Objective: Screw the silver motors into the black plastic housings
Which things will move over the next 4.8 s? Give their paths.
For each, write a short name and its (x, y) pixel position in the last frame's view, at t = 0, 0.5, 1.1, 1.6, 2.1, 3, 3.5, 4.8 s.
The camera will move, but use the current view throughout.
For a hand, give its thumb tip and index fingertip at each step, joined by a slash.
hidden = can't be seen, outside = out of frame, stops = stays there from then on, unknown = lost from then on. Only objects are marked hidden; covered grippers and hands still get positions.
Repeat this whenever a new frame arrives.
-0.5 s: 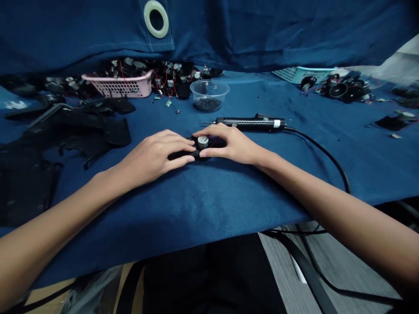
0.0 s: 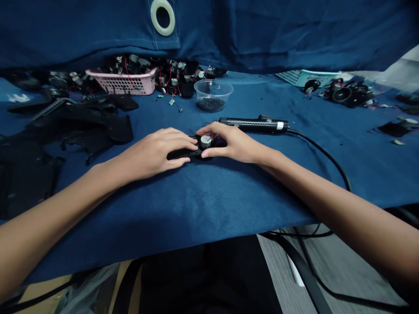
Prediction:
left hand: (190, 161)/(199, 150) (186, 160)/(198, 149) (178, 156)/(198, 150) stops
right hand: (202, 157)/(197, 135) (205, 164)/(198, 139) (206, 155)/(202, 137) (213, 146)/(215, 143) (205, 153)/(198, 132) (205, 159)/(197, 135) (207, 162)/(198, 138) (204, 148)/(206, 142)

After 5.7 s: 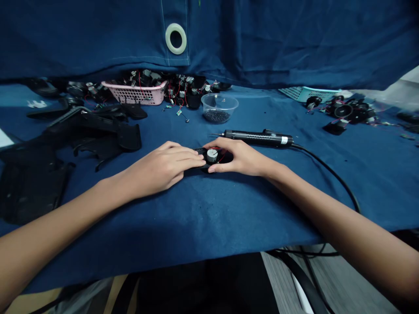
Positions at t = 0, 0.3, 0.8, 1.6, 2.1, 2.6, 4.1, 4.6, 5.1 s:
black plastic housing: (198, 166) (198, 167) (199, 166) (198, 168) (198, 168) (204, 161) (205, 180) stops
silver motor with red wires: (212, 155) (212, 155) (212, 154) (213, 154) (212, 154) (212, 155) (184, 161) stops
black corded electric screwdriver: (257, 138) (257, 138) (257, 138) (257, 138) (257, 138) (260, 136) (291, 110) (308, 99) (309, 102)
left hand: (183, 168)/(207, 164) (182, 169)/(207, 165) (183, 167)/(205, 164) (181, 170)/(204, 165) (181, 169)/(205, 165) (205, 159)/(227, 151) (259, 85)/(249, 94) (213, 115)/(211, 111) (218, 110)/(215, 109)
right hand: (210, 173)/(203, 149) (209, 174)/(203, 150) (210, 159)/(206, 146) (211, 160)/(212, 154) (210, 160)/(212, 154) (264, 132)/(259, 134) (285, 97)/(283, 101) (298, 90)/(295, 96) (292, 94)/(290, 101)

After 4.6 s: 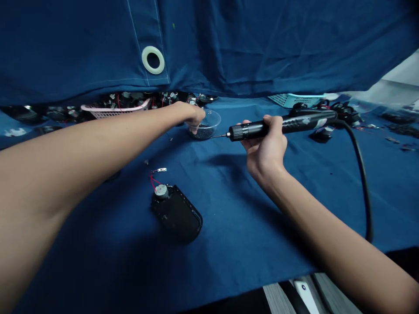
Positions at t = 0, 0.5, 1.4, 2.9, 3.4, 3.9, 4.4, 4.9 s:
black corded electric screwdriver: (278, 126) (281, 127) (241, 154) (230, 163) stops
left hand: (195, 134)/(193, 129) (200, 128)/(197, 127) (175, 174)/(172, 171) (171, 176)/(176, 172) (171, 179)/(183, 175) (171, 180)/(185, 177) (172, 179)/(185, 176) (172, 180)/(175, 170)
right hand: (268, 116)/(267, 121) (264, 119)/(264, 124) (236, 144)/(238, 148) (224, 151)/(223, 155) stops

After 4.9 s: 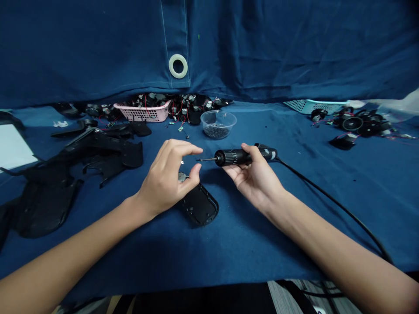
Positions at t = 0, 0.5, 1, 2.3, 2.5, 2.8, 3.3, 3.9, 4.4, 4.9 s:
black plastic housing: (197, 203) (197, 203) (197, 203) (209, 190) (209, 190) (209, 190) (208, 189) (205, 193) stops
silver motor with red wires: (181, 177) (181, 177) (181, 177) (190, 185) stops
black corded electric screwdriver: (247, 156) (246, 157) (249, 154) (265, 130) (265, 129) (265, 128) (225, 104) (195, 110) (185, 113) (187, 115)
small black screw: (198, 160) (199, 161) (202, 157) (203, 183) (201, 185) (200, 186) hidden hidden hidden hidden
left hand: (195, 165)/(201, 154) (193, 163)/(197, 162) (191, 158)/(197, 142) (198, 204)/(202, 176) (198, 204)/(203, 176) (198, 205)/(203, 176) (200, 205)/(200, 177) stops
right hand: (241, 146)/(241, 150) (240, 146)/(239, 152) (245, 144)/(244, 147) (241, 136)/(246, 140) (237, 138)/(243, 139) (233, 139)/(241, 140) (196, 143)/(210, 129) (166, 126)/(185, 129) (151, 121)/(171, 128) (155, 120)/(177, 131)

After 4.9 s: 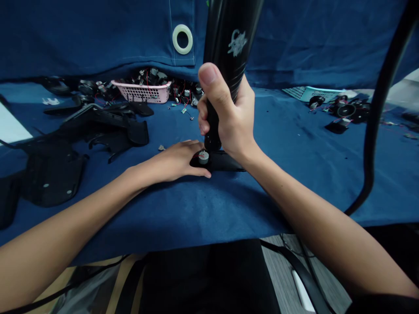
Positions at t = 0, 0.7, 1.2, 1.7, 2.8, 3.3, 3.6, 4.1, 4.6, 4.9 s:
right hand: (198, 62)/(207, 87) (202, 60)/(203, 86) (202, 64)/(201, 97) (207, 67)/(205, 100) (209, 74)/(200, 90) (209, 75)/(201, 90) (215, 75)/(196, 90) (214, 72)/(203, 89) (217, 71)/(205, 91) (218, 69)/(207, 92)

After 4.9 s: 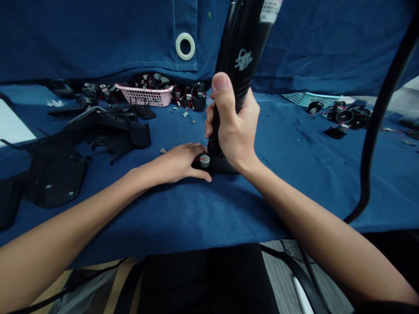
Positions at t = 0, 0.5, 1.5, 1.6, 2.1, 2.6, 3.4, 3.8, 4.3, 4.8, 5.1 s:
black corded electric screwdriver: (236, 70) (235, 70) (238, 71) (237, 71) (238, 70) (243, 69) (242, 71) (244, 71) (238, 67) (251, 71) (242, 63)
left hand: (212, 179)/(211, 155) (213, 179)/(210, 155) (213, 178)/(209, 156) (213, 178)/(209, 156) (214, 178)/(209, 157) (214, 179)/(209, 158) (214, 179)/(215, 159) (215, 179)/(216, 158) (215, 177)/(216, 163) stops
right hand: (221, 77)/(210, 97) (221, 77)/(206, 97) (219, 84)/(202, 96) (220, 83)/(201, 97) (213, 82)/(196, 105) (217, 78)/(202, 96) (204, 149)/(209, 154) (206, 148)/(210, 153) (203, 151)/(206, 153) (208, 139)/(213, 151) (206, 148)/(206, 152)

